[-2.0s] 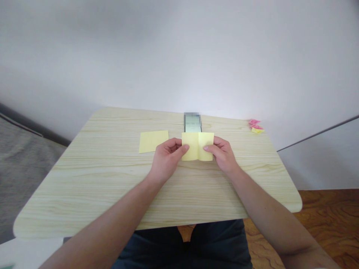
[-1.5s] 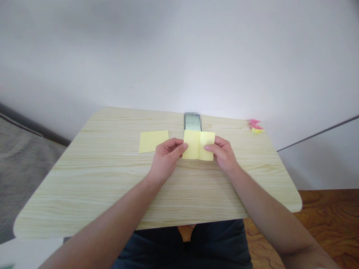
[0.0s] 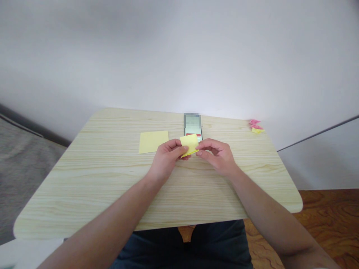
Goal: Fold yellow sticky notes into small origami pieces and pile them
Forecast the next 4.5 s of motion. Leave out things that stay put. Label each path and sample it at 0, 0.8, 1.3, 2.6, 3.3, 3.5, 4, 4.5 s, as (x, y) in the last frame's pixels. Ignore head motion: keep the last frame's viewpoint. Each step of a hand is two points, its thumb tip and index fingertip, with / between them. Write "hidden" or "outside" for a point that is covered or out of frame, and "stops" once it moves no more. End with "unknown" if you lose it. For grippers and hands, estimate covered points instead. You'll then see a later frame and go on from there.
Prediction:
creased yellow sticky note: (190, 145) (194, 155) (194, 156) (194, 152) (193, 151) (195, 155) (193, 159) (199, 153)
left hand: (189, 147)/(188, 148) (192, 152)/(195, 152) (190, 151)/(194, 155) (191, 151)/(191, 149) (189, 147)/(190, 146) (190, 147)/(191, 149) (193, 150)/(192, 153) (193, 151)/(192, 152)
right hand: (198, 154)/(197, 150) (199, 151)/(200, 149) (199, 151)/(201, 150) (198, 152)/(198, 148) (199, 149)/(198, 145) (200, 150)/(197, 146) (201, 148)/(196, 142) (198, 150)/(198, 148)

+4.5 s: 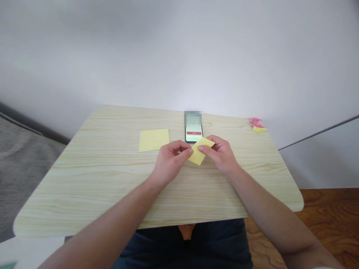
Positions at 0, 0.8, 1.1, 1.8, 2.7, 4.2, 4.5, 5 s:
creased yellow sticky note: (200, 151) (195, 157) (196, 155) (198, 153) (193, 149) (196, 148) (197, 150) (197, 152)
left hand: (194, 150)/(193, 151) (188, 151)/(189, 152) (193, 155)/(194, 155) (195, 156)/(199, 155) (188, 143)/(189, 143) (196, 147)/(198, 147) (196, 151)/(195, 149) (197, 152)/(196, 152)

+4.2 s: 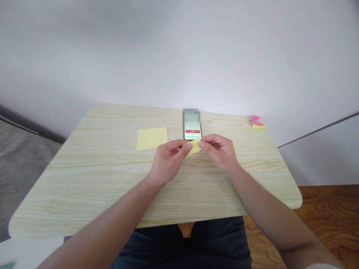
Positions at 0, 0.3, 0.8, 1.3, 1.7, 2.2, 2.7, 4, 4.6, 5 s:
left hand: (194, 146)/(196, 146) (194, 149)/(193, 148) (195, 150)/(194, 151) (193, 149)/(193, 148) (193, 148)/(192, 148) (193, 150)/(190, 150) (190, 145)/(187, 148) (187, 143)/(184, 148) (185, 140)/(187, 141) (186, 143)/(188, 140)
right hand: (200, 145)/(200, 144) (200, 146)/(200, 146) (200, 146)/(200, 146) (199, 146)/(200, 145) (200, 146)/(202, 145) (198, 147)/(199, 147) (194, 150)/(198, 156) (195, 149)/(196, 158) (198, 146)/(197, 152) (199, 146)/(195, 152)

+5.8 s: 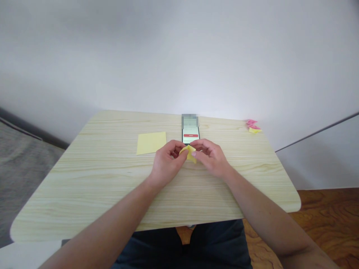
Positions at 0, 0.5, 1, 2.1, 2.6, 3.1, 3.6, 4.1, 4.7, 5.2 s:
creased yellow sticky note: (189, 153) (194, 164) (191, 179) (188, 185) stops
left hand: (188, 151)/(186, 150) (185, 157)/(190, 157) (183, 185)/(188, 187) (180, 204)/(189, 194) (180, 205)/(189, 195) (181, 206)/(189, 196) (181, 205)/(189, 197) (184, 201)/(189, 199) (182, 204)/(189, 198) (182, 204)/(190, 198)
right hand: (192, 154)/(190, 146) (196, 155)/(195, 157) (196, 164)/(190, 155) (200, 196)/(197, 194) (197, 188)/(196, 187) (196, 187)/(197, 188) (197, 187)/(198, 189) (197, 186)/(199, 187) (195, 187)/(196, 186) (202, 189)/(200, 186)

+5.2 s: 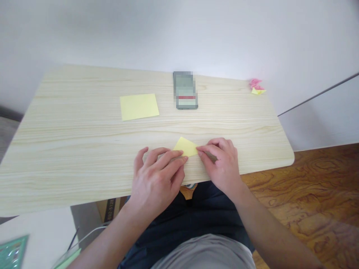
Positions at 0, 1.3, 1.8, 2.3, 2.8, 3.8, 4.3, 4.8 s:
left hand: (181, 167)/(189, 161) (180, 166)/(188, 160) (177, 166)/(187, 162) (179, 163)/(184, 152) (180, 161)/(186, 148) (183, 159)/(186, 158) (184, 155)/(182, 155) (182, 153)/(180, 152)
right hand: (201, 152)/(199, 150) (188, 184)/(194, 159) (183, 190)/(190, 161) (196, 157)/(192, 157) (194, 150)/(192, 150) (196, 155)/(191, 154) (193, 158)/(193, 158) (191, 154)/(191, 154)

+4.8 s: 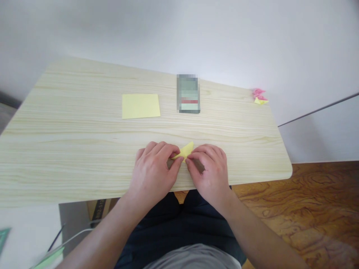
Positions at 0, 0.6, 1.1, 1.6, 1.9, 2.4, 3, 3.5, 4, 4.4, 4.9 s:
creased yellow sticky note: (186, 151) (186, 152) (186, 153) (186, 152) (185, 153) (183, 153) (186, 157) (187, 160) (186, 160) (185, 160) (186, 183)
left hand: (180, 158)/(178, 156) (179, 158)/(184, 153) (180, 159)/(185, 155) (178, 159)/(184, 154) (175, 160)/(182, 154) (168, 162)/(178, 158) (173, 160)/(181, 157) (179, 166)/(181, 158) (173, 169)/(179, 162) (172, 172)/(179, 163) (177, 193)/(184, 186)
right hand: (189, 160)/(189, 160) (190, 160)/(188, 162) (191, 165)/(188, 161) (190, 161)/(189, 161) (190, 160)/(187, 156) (191, 161)/(186, 156) (184, 188)/(185, 167) (183, 194)/(186, 169) (187, 194)/(186, 170) (189, 193)/(186, 172) (198, 191)/(193, 187)

